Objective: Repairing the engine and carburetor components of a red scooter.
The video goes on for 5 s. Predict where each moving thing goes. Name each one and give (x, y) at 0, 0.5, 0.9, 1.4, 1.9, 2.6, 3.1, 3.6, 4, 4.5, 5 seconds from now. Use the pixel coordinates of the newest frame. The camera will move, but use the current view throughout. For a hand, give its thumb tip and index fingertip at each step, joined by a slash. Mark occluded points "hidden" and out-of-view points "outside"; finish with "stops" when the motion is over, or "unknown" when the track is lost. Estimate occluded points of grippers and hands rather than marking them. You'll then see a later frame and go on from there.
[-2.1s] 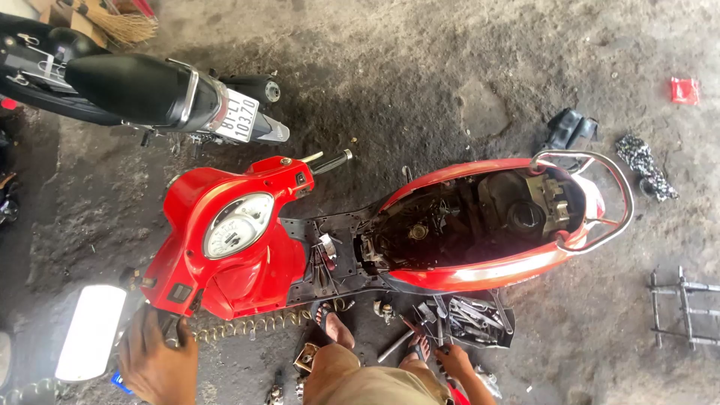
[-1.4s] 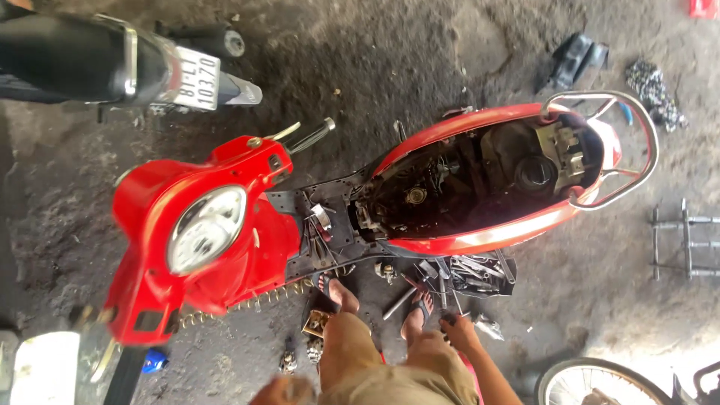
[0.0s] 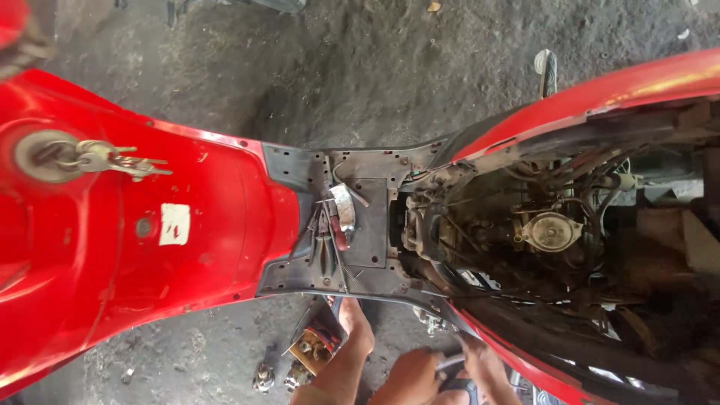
metal pliers: (323, 244) (323, 244) (323, 244) (323, 244) (323, 244) (321, 249) (354, 331) (368, 340) (372, 351) (398, 379) (398, 390)
small thin screwdriver: hidden (328, 347) (326, 318) (355, 326) (296, 287) (270, 298) (318, 312) (337, 323) (361, 325) (400, 349) (400, 363)
left hand: (344, 286)/(341, 281) (329, 339)/(329, 320) (326, 329)/(335, 322) (372, 327)/(372, 305) (293, 299)/(300, 294) (284, 290)/(289, 286) (326, 313)/(329, 309) (343, 329)/(343, 325) (357, 340)/(354, 320) (399, 355)/(393, 350) (397, 370)/(389, 367)
right hand: (462, 353)/(454, 339) (371, 308)/(377, 289) (336, 278)/(339, 275) (394, 292)/(393, 284) (326, 254)/(333, 248) (317, 269)/(325, 269) (353, 352)/(356, 336) (363, 353)/(377, 332) (368, 360)/(377, 351) (396, 391)/(402, 379) (399, 401)/(406, 397)

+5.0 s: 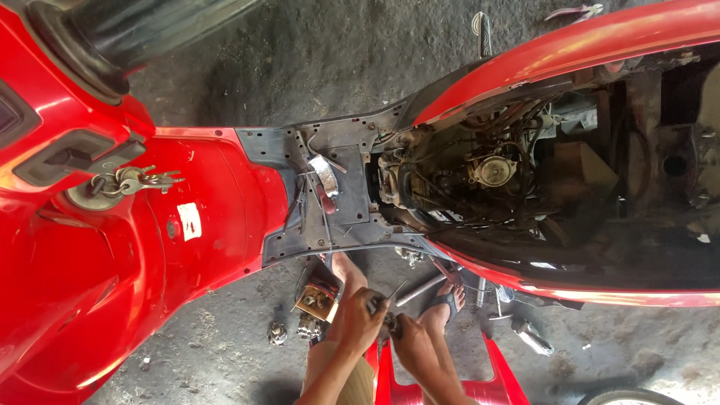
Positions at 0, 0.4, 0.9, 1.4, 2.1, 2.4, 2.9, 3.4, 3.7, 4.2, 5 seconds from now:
metal pliers: (390, 321) (331, 358) (319, 346) (346, 324) (441, 351) (433, 365) (364, 396) (359, 389) (393, 325) (409, 303) outside
small thin screwdriver: (388, 297) (332, 327) (308, 322) (336, 308) (463, 332) (437, 358) (334, 404) outside outside outside outside
left hand: (387, 302)/(380, 301) (330, 332)/(322, 330) (312, 325)/(304, 313) (346, 305)/(338, 303) (460, 336)/(450, 331) (448, 355)/(440, 346) outside outside outside outside outside
right hand: (393, 329)/(398, 325) (445, 283)/(453, 278) (449, 280)/(458, 277) (373, 316)/(376, 314) (432, 357)/(439, 345) (420, 363)/(426, 356) (360, 392)/(359, 384) (361, 393)/(362, 371) (393, 338)/(400, 324) (409, 324)/(402, 313) outside

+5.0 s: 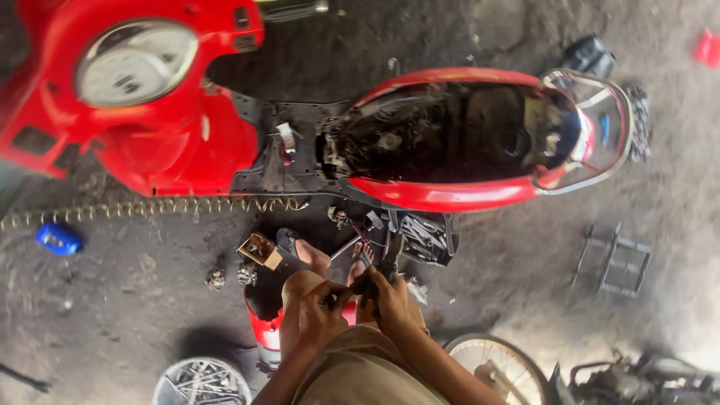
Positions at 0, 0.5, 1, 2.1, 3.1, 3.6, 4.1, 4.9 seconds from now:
metal pliers: (367, 287) (401, 299) (414, 294) (406, 286) (427, 249) (398, 252) (413, 269) (404, 290)
small thin screwdriver: (341, 295) (366, 304) (373, 306) (372, 308) (393, 276) (354, 288) (364, 276) (342, 264)
left hand: (346, 303)/(354, 290) (373, 303)/(367, 301) (376, 310)/(372, 309) (384, 311)/(383, 299) (407, 279)/(394, 262) (352, 284)/(348, 278) (370, 281)/(363, 274) (353, 279)/(345, 282)
right hand: (374, 267)/(370, 274) (396, 277)/(389, 283) (394, 279)/(386, 284) (388, 273)/(380, 278) (405, 255)/(397, 252) (394, 260)/(393, 263) (394, 292)/(394, 289) (391, 309)/(394, 307)

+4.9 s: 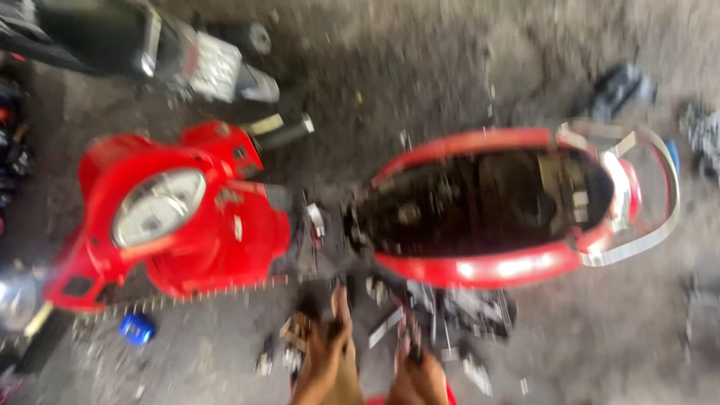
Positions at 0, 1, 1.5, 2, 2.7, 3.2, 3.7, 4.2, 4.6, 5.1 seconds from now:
metal pliers: (413, 335) (300, 221) (299, 220) (302, 207) stops
small thin screwdriver: (338, 315) hidden hidden (380, 200) (396, 193) stops
right hand: (408, 356)/(412, 353) (301, 239)/(308, 241) (292, 249)/(303, 239) (359, 258)/(362, 250) (433, 194)/(438, 186) (411, 210)/(425, 204) (411, 212)/(424, 205) (409, 210)/(422, 205) (407, 205)/(420, 201) (412, 210)/(423, 206)

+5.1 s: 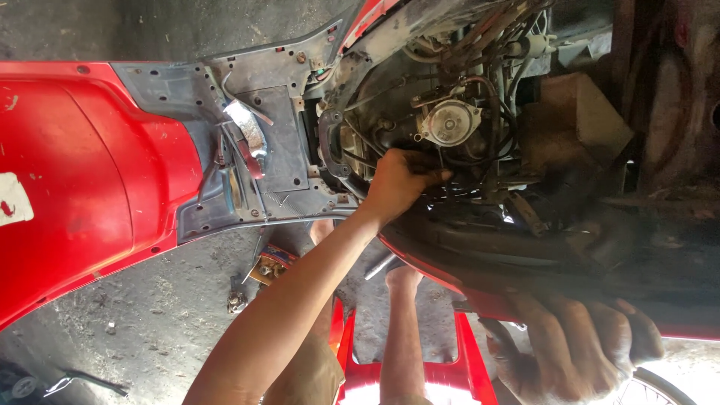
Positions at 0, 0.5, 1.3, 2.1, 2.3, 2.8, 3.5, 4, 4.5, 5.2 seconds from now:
small thin screwdriver: (442, 164) (442, 164) (448, 165) (445, 163) (446, 163) (445, 162) (402, 169) (328, 265) (339, 239) (339, 211)
left hand: (446, 175)/(439, 168) (445, 174)/(436, 168) (451, 174)/(444, 169) (447, 173)/(445, 165) (448, 173)/(443, 164) (449, 170)/(443, 160) (408, 182)/(406, 168) (326, 259)/(330, 254) (338, 241)/(325, 232) (337, 217)/(336, 208)
right hand: (488, 314)/(524, 290) (494, 319)/(525, 294) (417, 239)/(408, 226) (418, 237)/(414, 227) (417, 236)/(414, 226) (414, 237)/(412, 227) (400, 246)/(401, 237) (404, 244)/(389, 228) (406, 242)/(398, 229) (402, 251)/(412, 246)

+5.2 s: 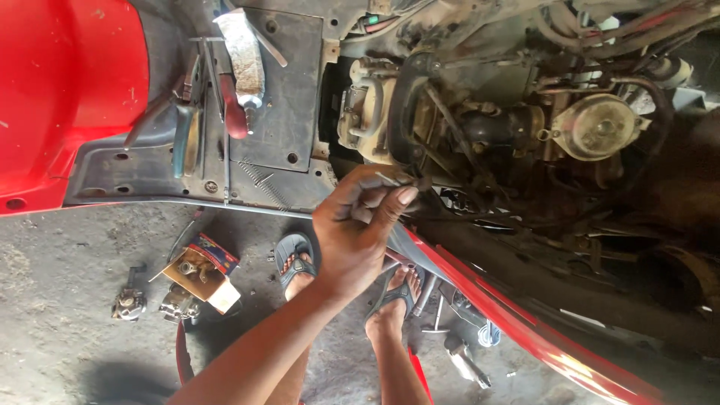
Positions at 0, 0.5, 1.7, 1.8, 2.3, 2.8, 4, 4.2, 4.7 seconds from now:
small thin screwdriver: (409, 186) (516, 199) (557, 167) (556, 165) (545, 157) (554, 163) (550, 160) (548, 162) (535, 164)
left hand: (407, 193)/(403, 179) (513, 223)/(505, 203) (564, 185)/(534, 163) (563, 183)/(535, 159) (549, 175)/(535, 159) (569, 187)/(537, 157) (562, 185)/(535, 165) (557, 185)/(532, 167) (548, 189)/(525, 165)
right hand: (402, 270)/(409, 266) (432, 276)/(442, 267) (415, 280)/(399, 267) (415, 281)/(399, 268) (422, 277)/(402, 264) (425, 279)/(404, 268) (420, 283)/(409, 280) (421, 280)/(408, 275) (423, 278)/(405, 268)

